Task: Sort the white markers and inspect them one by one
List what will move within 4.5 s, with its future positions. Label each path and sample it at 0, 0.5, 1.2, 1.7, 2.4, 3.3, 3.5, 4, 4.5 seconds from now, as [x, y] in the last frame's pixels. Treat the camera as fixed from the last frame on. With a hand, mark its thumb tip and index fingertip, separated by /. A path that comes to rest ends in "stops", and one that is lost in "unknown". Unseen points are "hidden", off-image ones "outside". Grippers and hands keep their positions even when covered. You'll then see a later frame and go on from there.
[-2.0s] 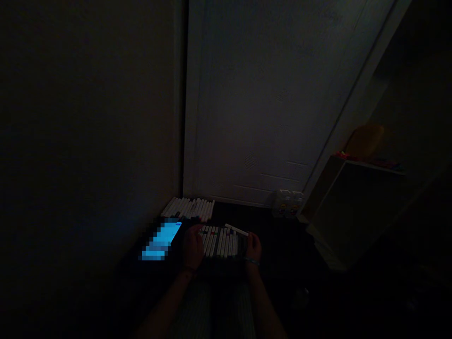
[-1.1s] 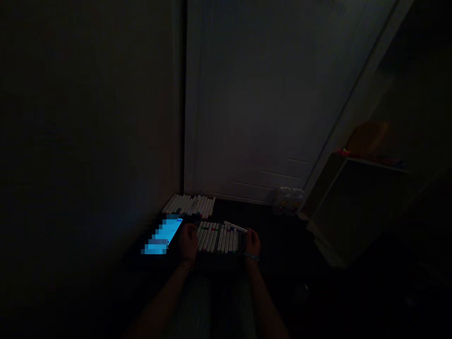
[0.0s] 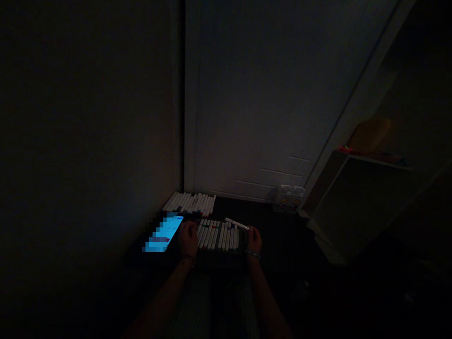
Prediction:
white marker: [237, 224] [234, 226] [229, 231] stops
left hand: [194, 228]/[197, 227] [195, 228]/[198, 227] [220, 236]/[222, 230] [219, 234]/[222, 231] [218, 233]/[220, 231] [221, 235]/[221, 230] [221, 234]/[220, 231] stops
right hand: [252, 230]/[249, 228] [248, 230]/[246, 228] [243, 232]/[241, 229] [243, 232]/[241, 229] stops

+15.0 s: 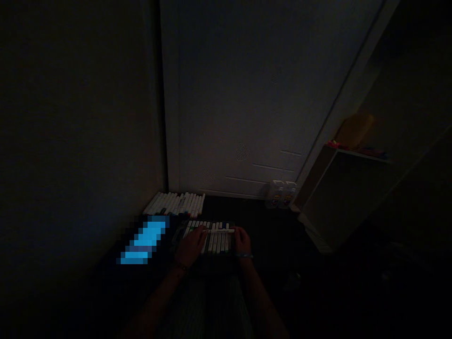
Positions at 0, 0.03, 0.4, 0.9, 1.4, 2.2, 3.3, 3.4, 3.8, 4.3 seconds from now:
white marker: [220, 231] [220, 230] [220, 233] [221, 233] [220, 232] [221, 232] [232, 225] stops
right hand: [238, 231]/[233, 230] [238, 231]/[233, 230] [237, 232]/[232, 230] [237, 231]/[234, 230] [238, 231]/[234, 229] [236, 232]/[233, 231] [248, 231]/[246, 230] stops

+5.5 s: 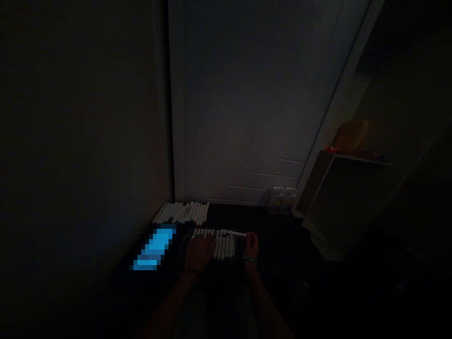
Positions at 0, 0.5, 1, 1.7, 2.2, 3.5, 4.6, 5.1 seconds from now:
white marker: [234, 233] [234, 232] [234, 235] [232, 234] [235, 236] [231, 236] [226, 238] [226, 237]
left hand: [215, 242]/[216, 240] [215, 243]/[216, 240] [215, 243]/[217, 236] [215, 243]/[214, 232] [226, 268]/[233, 250] [227, 263]/[235, 256] [212, 242]/[215, 241] [211, 243]/[215, 240]
right hand: [250, 236]/[247, 235] [250, 235]/[247, 235] [250, 235]/[247, 235] [245, 236]/[243, 235] [251, 236]/[249, 235] [248, 235]/[246, 234] [242, 236]/[237, 235] [242, 237]/[239, 232]

